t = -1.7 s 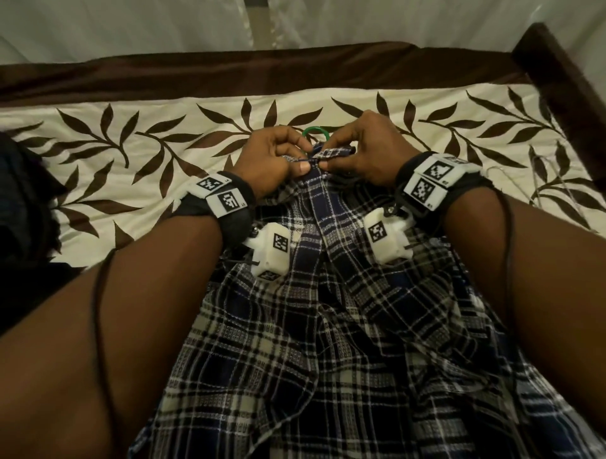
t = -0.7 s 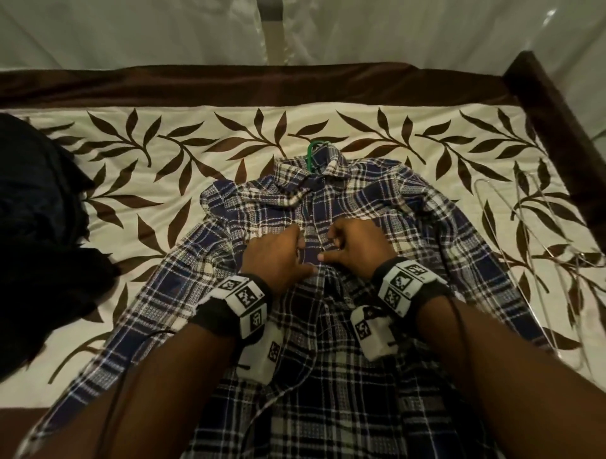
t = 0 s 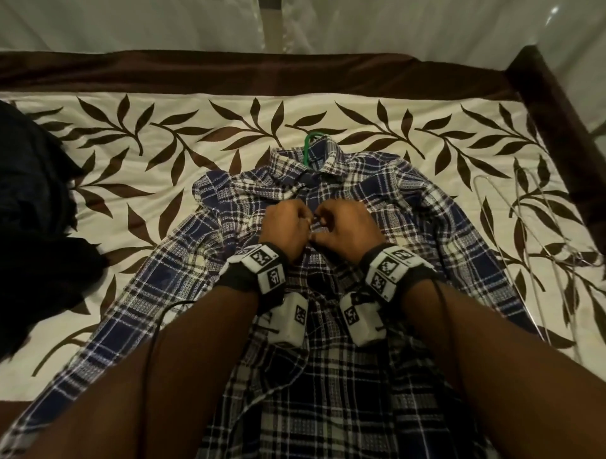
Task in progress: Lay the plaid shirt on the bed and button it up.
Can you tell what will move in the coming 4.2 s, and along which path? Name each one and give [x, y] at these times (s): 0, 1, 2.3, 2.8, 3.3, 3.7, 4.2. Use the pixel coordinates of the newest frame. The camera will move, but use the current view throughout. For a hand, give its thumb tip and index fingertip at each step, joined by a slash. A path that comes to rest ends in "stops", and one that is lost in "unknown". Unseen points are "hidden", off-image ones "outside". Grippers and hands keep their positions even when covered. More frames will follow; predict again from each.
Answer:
left hand: [300, 220]/[311, 220] [309, 213]/[313, 216] [314, 217]/[319, 216] [307, 217]/[315, 216] [312, 192]/[314, 208] [321, 203]/[316, 213] [320, 215]/[317, 214]
right hand: [310, 233]/[316, 221] [329, 206]/[331, 213] [327, 215]/[328, 222] [320, 222]/[326, 216] [315, 224]/[321, 223] [318, 222]/[325, 221] [324, 222]/[331, 216]

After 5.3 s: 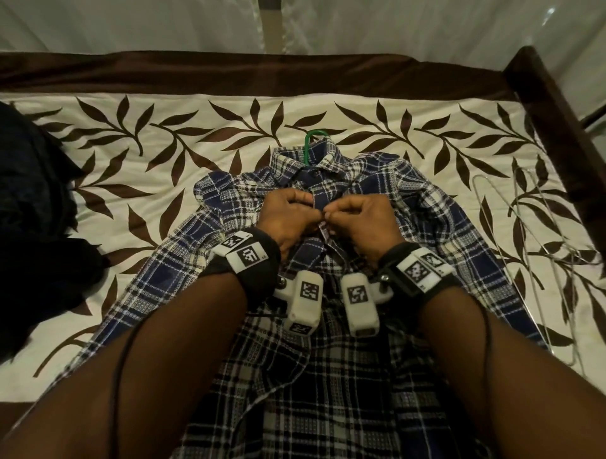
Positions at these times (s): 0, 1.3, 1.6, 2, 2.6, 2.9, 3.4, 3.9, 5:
left hand: [321, 219]/[315, 206] [301, 250]/[307, 250] [311, 251]/[315, 246] [312, 248]/[317, 253] [320, 250]/[325, 247] [322, 251]/[325, 247] [322, 252]/[324, 249] [315, 245]/[319, 239] [330, 242]/[326, 242]
right hand: [330, 216]/[327, 213] [340, 251]/[338, 257] [332, 246]/[327, 246] [335, 239]/[337, 249] [338, 247]/[334, 237] [339, 245]/[336, 234] [333, 253]/[333, 239] [330, 250]/[330, 235] [331, 251]/[341, 232]

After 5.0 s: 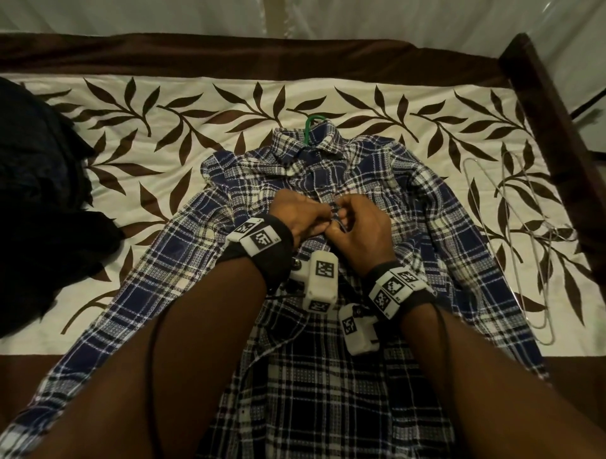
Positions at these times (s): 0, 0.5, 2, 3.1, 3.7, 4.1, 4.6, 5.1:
blue and white plaid shirt: [321, 248] [320, 247] [321, 277] [327, 295] [325, 270] [328, 271] [329, 277] [330, 278]
left hand: [328, 216]/[324, 216] [325, 221]/[318, 218] [270, 350]/[278, 340] [312, 367]/[317, 373] [323, 284]/[320, 279] [313, 277]/[324, 283] [327, 274]/[329, 273] [329, 276]/[332, 277]
right hand: [329, 224]/[338, 207] [333, 215]/[330, 212] [378, 304]/[382, 305] [366, 361]/[390, 363] [341, 288]/[350, 282] [351, 274]/[352, 284] [340, 269]/[342, 274] [337, 279]/[340, 281]

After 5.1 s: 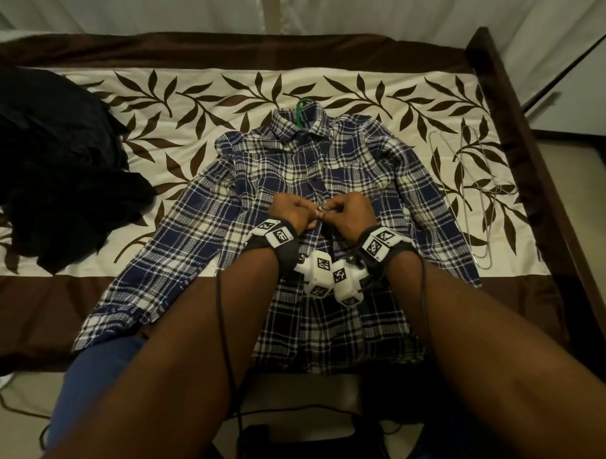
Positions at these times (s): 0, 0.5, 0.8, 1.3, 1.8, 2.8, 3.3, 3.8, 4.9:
left hand: [315, 214]/[317, 212] [321, 192]/[314, 208] [319, 211]/[316, 211] [317, 208]/[314, 207] [317, 215]/[315, 206] [308, 298]/[294, 278] [308, 298]/[305, 301] [315, 268]/[313, 269] [317, 259]/[320, 258]
right hand: [322, 217]/[324, 217] [319, 217]/[324, 217] [320, 217]/[326, 218] [322, 219]/[323, 212] [329, 209]/[328, 213] [338, 282]/[348, 262] [340, 275]/[357, 278] [339, 264]/[341, 263] [332, 255]/[332, 255]

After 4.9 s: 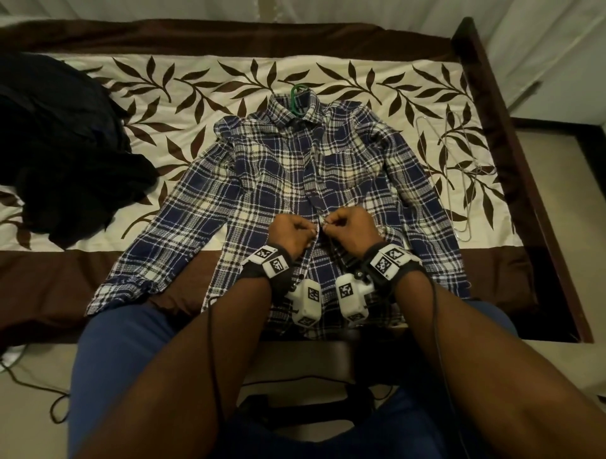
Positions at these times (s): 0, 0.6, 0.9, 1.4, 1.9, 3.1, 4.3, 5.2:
blue and white plaid shirt: [312, 196] [310, 195] [309, 195] [309, 194] [310, 194] [310, 195] [311, 203] [311, 209]
left hand: [311, 231]/[314, 230] [312, 234]/[313, 229] [309, 233]/[312, 228] [321, 220]/[318, 227] [321, 224]/[315, 228] [313, 229]/[305, 224] [299, 275]/[301, 283] [307, 276]/[311, 277]
right hand: [325, 228]/[325, 227] [318, 237]/[321, 234] [316, 236]/[320, 233] [315, 237]/[326, 234] [316, 233]/[323, 230] [324, 238]/[320, 228] [361, 243]/[352, 234] [336, 268]/[341, 277]

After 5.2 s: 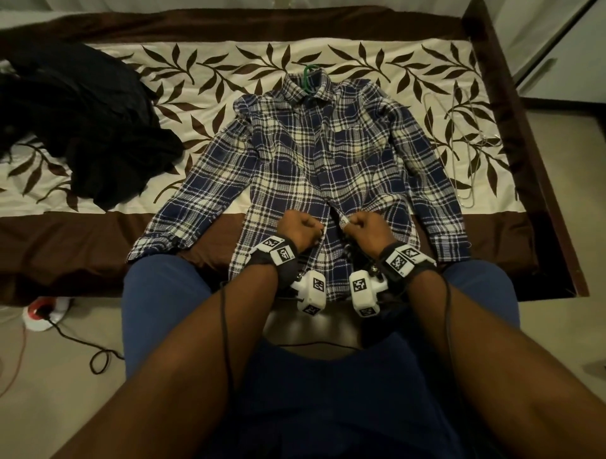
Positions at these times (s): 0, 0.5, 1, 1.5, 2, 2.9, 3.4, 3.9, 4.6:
left hand: [317, 232]/[321, 232] [318, 233]/[320, 233] [322, 235]/[326, 233] [316, 229]/[325, 225] [338, 221]/[329, 226] [332, 227]/[327, 220] [326, 219]/[321, 218] [323, 266]/[321, 256] [311, 253]/[313, 250]
right hand: [344, 226]/[348, 233] [342, 224]/[344, 230] [333, 228]/[332, 232] [330, 234]/[334, 229] [335, 233]/[341, 229] [340, 224]/[340, 223] [339, 230]/[338, 223] [353, 243]/[356, 243] [347, 259]/[350, 242]

